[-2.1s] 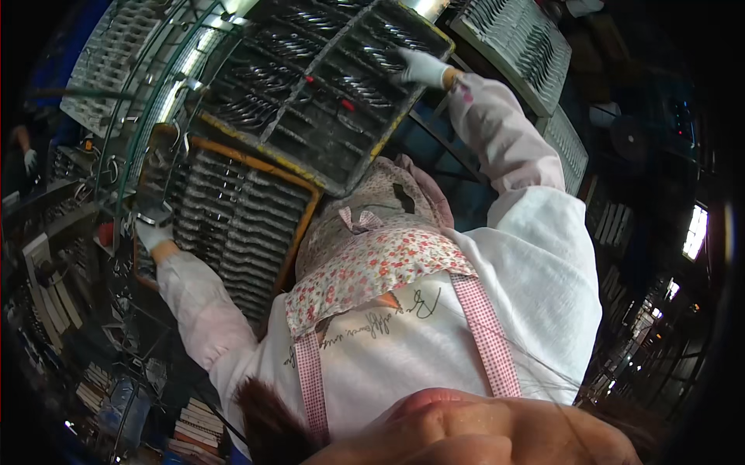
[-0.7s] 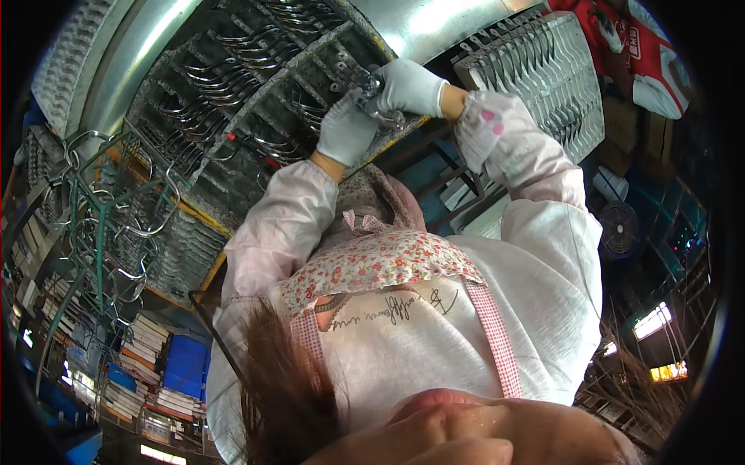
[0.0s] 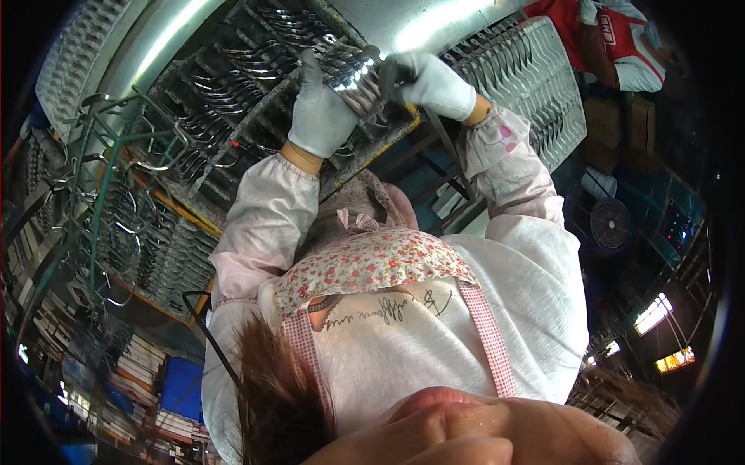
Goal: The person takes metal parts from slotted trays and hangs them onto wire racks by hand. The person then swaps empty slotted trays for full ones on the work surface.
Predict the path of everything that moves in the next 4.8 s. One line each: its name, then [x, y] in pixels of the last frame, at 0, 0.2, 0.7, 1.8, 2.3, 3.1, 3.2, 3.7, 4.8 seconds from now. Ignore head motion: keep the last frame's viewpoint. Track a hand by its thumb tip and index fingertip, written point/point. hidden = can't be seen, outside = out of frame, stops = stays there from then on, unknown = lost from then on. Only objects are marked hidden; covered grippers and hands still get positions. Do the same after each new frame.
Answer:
bunch of curved chrome handles: [352, 78] [368, 66] outside outside outside outside outside hidden hidden
left hand: [297, 54]/[372, 59] [391, 84]/[368, 32] outside outside outside outside outside outside [262, 177]/[277, 161]

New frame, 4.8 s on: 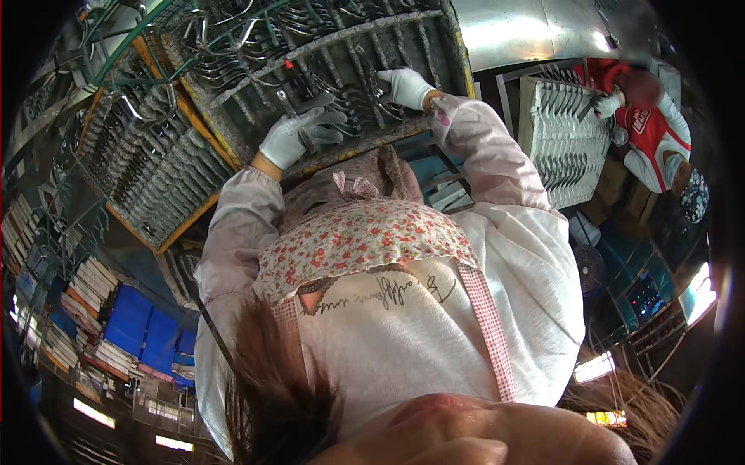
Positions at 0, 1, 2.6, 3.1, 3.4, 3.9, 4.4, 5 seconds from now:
bunch of curved chrome handles: [382, 95] [530, 29] hidden hidden hidden hidden hidden hidden
bunch of curved chrome handles: [340, 110] [340, 110] [340, 110] [340, 110] [340, 110] [314, 114] [348, 100] [271, 154]
left hand: [313, 107]/[329, 98] [523, 75]/[557, 33] [592, 24]/outside [294, 85]/[296, 76] [297, 103]/[298, 94] [330, 139]/[337, 116] [259, 156]/[276, 126] [265, 144]/[275, 121]
right hand: [387, 96]/[379, 75] [538, 76]/[544, 63] unknown

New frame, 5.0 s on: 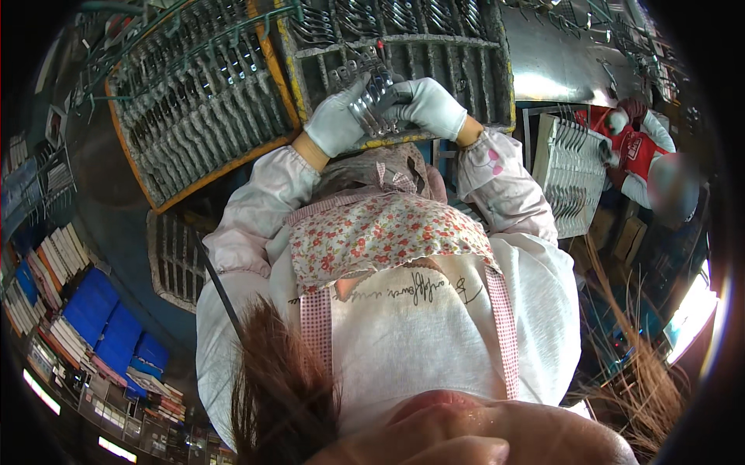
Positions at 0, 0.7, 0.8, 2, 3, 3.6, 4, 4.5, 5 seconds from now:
bunch of curved chrome handles: [370, 99] [325, 81] [340, 90] outside outside outside outside outside hidden
bunch of curved chrome handles: hidden hidden hidden hidden hidden hidden [369, 98] [308, 100] [289, 96]
single curved chrome handle: hidden hidden hidden [293, 93] [272, 77] hidden hidden hidden hidden
left hand: [370, 87]/[381, 73] [340, 100]/[356, 81] [347, 106]/[357, 75] [287, 53]/[319, 47] [239, 44]/[254, 38] [353, 93]/[358, 97] [380, 92]/[385, 102] [305, 92]/[319, 85] [252, 82]/[303, 71]
right hand: [384, 112]/[379, 102] [350, 116]/[339, 106] [367, 113]/[356, 105] outside outside [422, 117]/[414, 104] [399, 66]/[408, 56] [346, 56]/[356, 47] [327, 88]/[334, 73]

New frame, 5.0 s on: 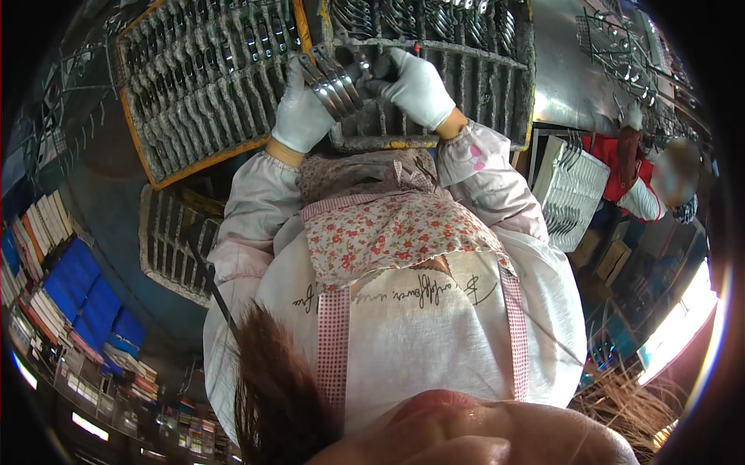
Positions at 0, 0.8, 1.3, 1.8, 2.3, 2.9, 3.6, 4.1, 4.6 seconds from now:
bunch of curved chrome handles: [333, 86] [292, 68] [356, 17] outside outside stops
bunch of curved chrome handles: hidden hidden hidden hidden hidden hidden [400, 6] [396, 5] [359, 50]
left hand: [296, 64]/[348, 61] [314, 105]/[330, 60] [292, 43]/[316, 7] [348, 24]/outside [396, 30]/[387, 3] [370, 28]/[347, 9] [355, 45]/[357, 48] [367, 33]/[374, 36] [350, 40]/[365, 23]
right hand: [372, 84]/[380, 70] [308, 123]/[318, 107] outside outside outside [543, 30]/[531, 7] outside [387, 22]/[388, 28] [386, 20]/[386, 21]

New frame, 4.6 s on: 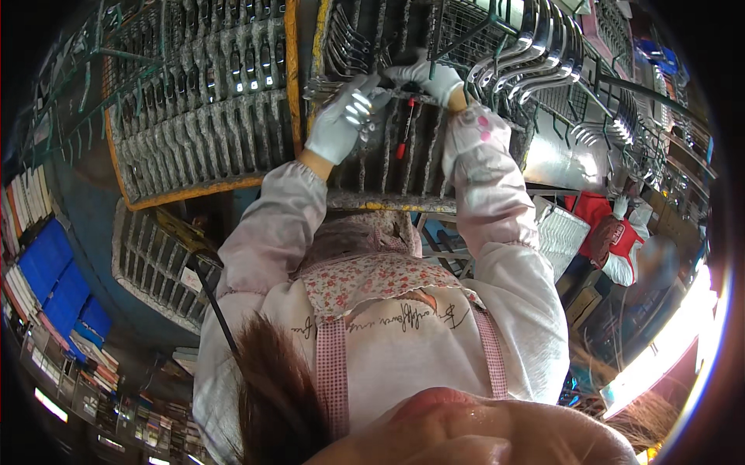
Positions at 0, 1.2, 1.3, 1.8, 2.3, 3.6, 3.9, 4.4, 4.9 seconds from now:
bunch of curved chrome handles: [349, 105] [229, 136] [221, 144] [228, 185] [233, 197] [133, 80] stops
single curved chrome handle: hidden hidden hidden hidden hidden [186, 108] [186, 111] [231, 102] [226, 98]
left hand: [341, 93]/[361, 76] [276, 185]/[282, 166] [273, 194]/[278, 175] [215, 172]/[239, 135] [231, 182]/[225, 117] [233, 108]/[242, 66] [240, 108]/[240, 63] [277, 110]/[279, 66] [279, 106]/[271, 52]
right hand: [386, 72]/[387, 70] [301, 187]/[320, 179] [300, 188]/[313, 186] [277, 205]/[276, 173] [242, 194]/[239, 187] outside outside outside outside

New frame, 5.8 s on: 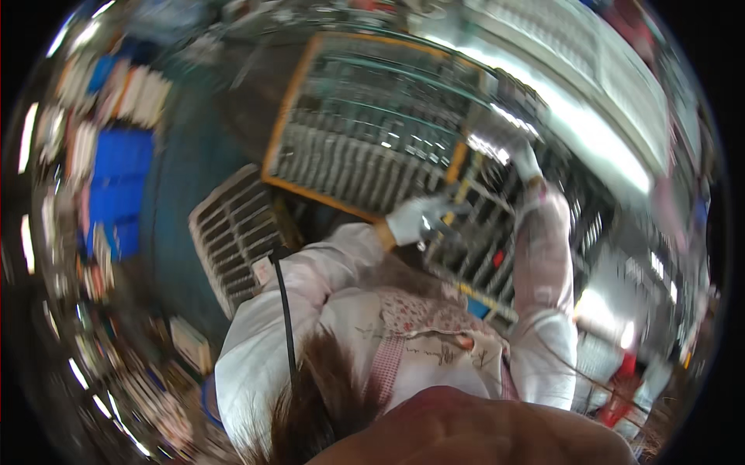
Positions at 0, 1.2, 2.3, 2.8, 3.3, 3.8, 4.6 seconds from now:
bunch of curved chrome handles: hidden [472, 204] [421, 204] [402, 206] [402, 201] [446, 201] [510, 96]
single curved chrome handle: hidden hidden hidden hidden [444, 199] [491, 225] [508, 266]
left hand: [432, 193]/[450, 187] [468, 190]/[477, 183] [395, 155]/[443, 186] [409, 248]/[422, 234] [413, 237]/[423, 229] [441, 174]/[447, 165] [518, 61]/[520, 80]
right hand: [495, 138]/[498, 122] [484, 193]/[485, 180] [462, 229]/[472, 229] [426, 245]/[433, 246] [429, 241]/[437, 239] [478, 256]/[486, 251] [503, 283]/[505, 281]

